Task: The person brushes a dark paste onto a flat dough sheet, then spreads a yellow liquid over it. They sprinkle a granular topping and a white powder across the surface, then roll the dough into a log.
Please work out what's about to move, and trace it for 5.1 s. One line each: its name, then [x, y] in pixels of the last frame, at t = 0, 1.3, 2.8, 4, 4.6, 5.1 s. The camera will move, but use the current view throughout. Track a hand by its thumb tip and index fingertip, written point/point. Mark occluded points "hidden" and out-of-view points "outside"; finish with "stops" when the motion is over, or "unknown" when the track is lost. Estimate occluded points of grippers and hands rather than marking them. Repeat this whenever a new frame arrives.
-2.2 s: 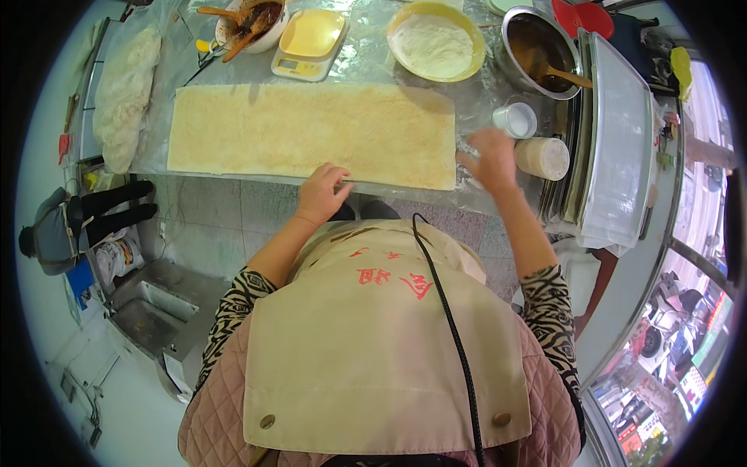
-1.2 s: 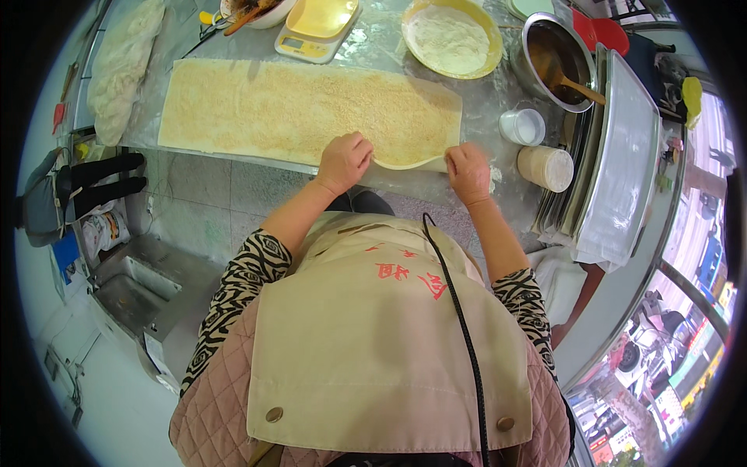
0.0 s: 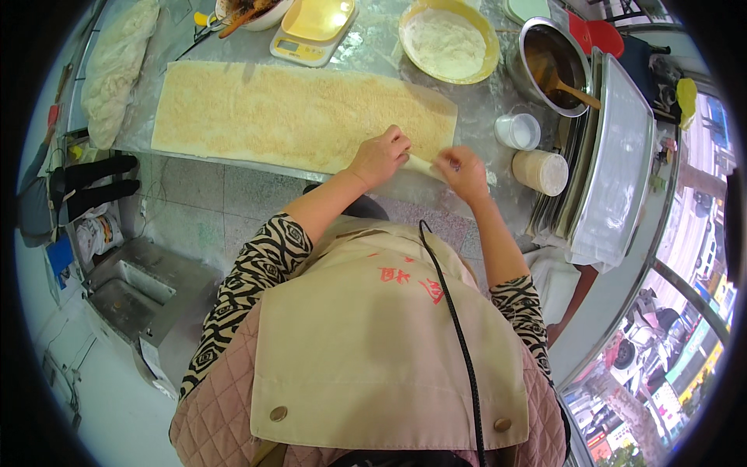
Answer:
long dough sheet with topping: [307, 117] [305, 119] [286, 124] stops
left hand: [403, 154]/[404, 152] [413, 163]/[421, 156] [335, 163]/[335, 157] [331, 171]/[339, 156] [323, 156]/[324, 149] [247, 175]/[252, 175]
right hand: [439, 163]/[445, 151] [443, 169]/[456, 153] [365, 163]/[361, 153] [369, 173]/[360, 159] [342, 179]/[336, 170] [327, 173]/[327, 159]

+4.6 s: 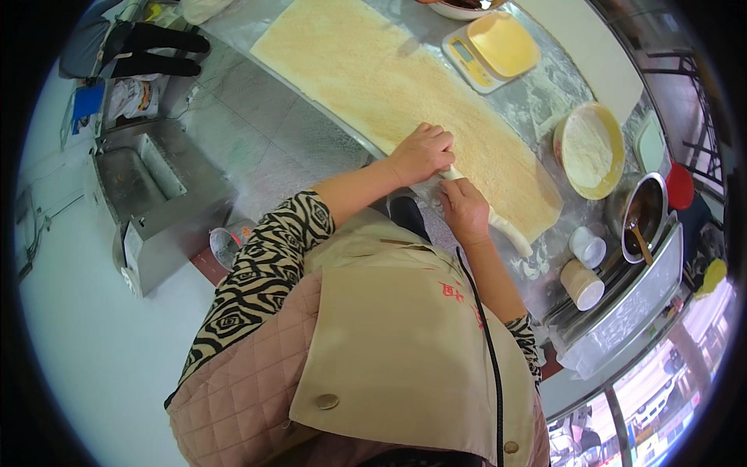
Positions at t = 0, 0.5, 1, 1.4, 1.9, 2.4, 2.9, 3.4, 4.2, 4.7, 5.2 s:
long dough sheet with topping: [416, 113] [413, 112] [399, 93] [390, 76] [381, 79] [379, 85] [375, 77] [360, 50] stops
left hand: [441, 167]/[447, 162] [352, 134]/[353, 135] [356, 119]/[357, 122] [363, 108]/[375, 97] [360, 116]/[367, 113] [318, 109]/[319, 106] [269, 54]/[262, 48] [266, 25]/[267, 30] [271, 42]/[285, 40] [271, 44]/[281, 43] [278, 52]/[281, 48]
right hand: [444, 196]/[447, 186] [432, 181]/[442, 171] [437, 151]/[444, 152] [415, 150]/[420, 137] [400, 156]/[403, 140] [393, 133]/[394, 123] [354, 128]/[357, 107] [347, 86]/[352, 82] [327, 83]/[325, 70] [318, 79]/[316, 61] [312, 77]/[309, 64]

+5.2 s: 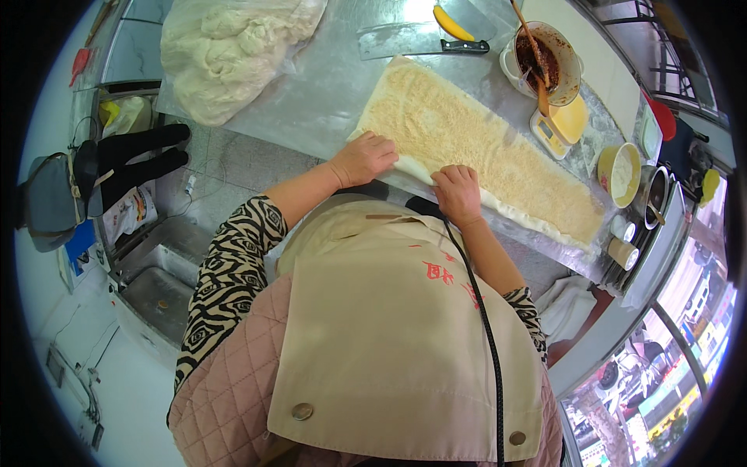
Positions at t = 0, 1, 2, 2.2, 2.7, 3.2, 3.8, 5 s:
long dough sheet with topping: [484, 160] [490, 160] [487, 159] [489, 159] [494, 159] [493, 163] [497, 165] [522, 179]
left hand: [388, 167]/[392, 161] [376, 134]/[382, 123] [369, 132]/[371, 111] [366, 133]/[372, 119] [387, 119]/[396, 103] [406, 136]/[427, 117] [438, 182]/[461, 170] [513, 196]/[522, 187]
right hand: [437, 188]/[434, 177] [434, 165]/[438, 152] [445, 167]/[448, 153] [442, 167]/[446, 154] [450, 155]/[459, 149] [444, 167]/[452, 140] [462, 182]/[473, 167] [550, 213]/[554, 209]

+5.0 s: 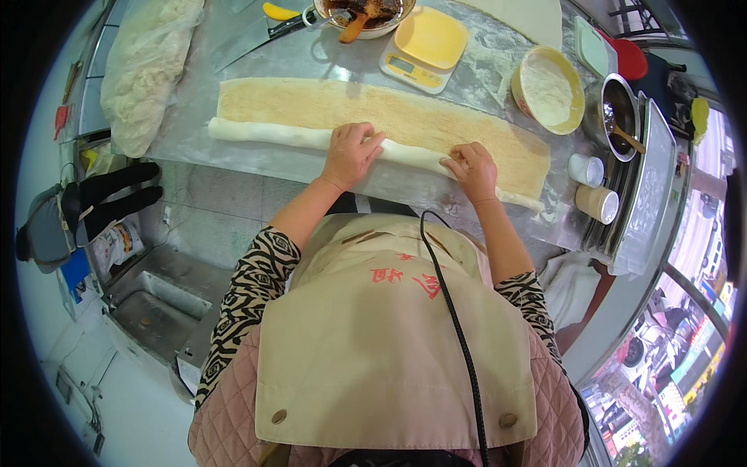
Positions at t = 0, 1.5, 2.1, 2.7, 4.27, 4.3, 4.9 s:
long dough sheet with topping: [385, 131] [425, 134] [428, 131] [409, 128] [408, 125] [409, 126] [411, 152]
left hand: [377, 154]/[384, 140] [474, 183]/[491, 170] [476, 152]/[483, 140] [418, 146]/[417, 131] [402, 110]/[400, 96] [403, 116]/[402, 100] [402, 168]/[399, 147]
right hand: [448, 163]/[453, 157] [505, 180]/[521, 158] [508, 172]/[518, 148] [520, 179]/[524, 163] [499, 148]/[519, 123] [498, 151]/[518, 125] [502, 200]/[508, 178]

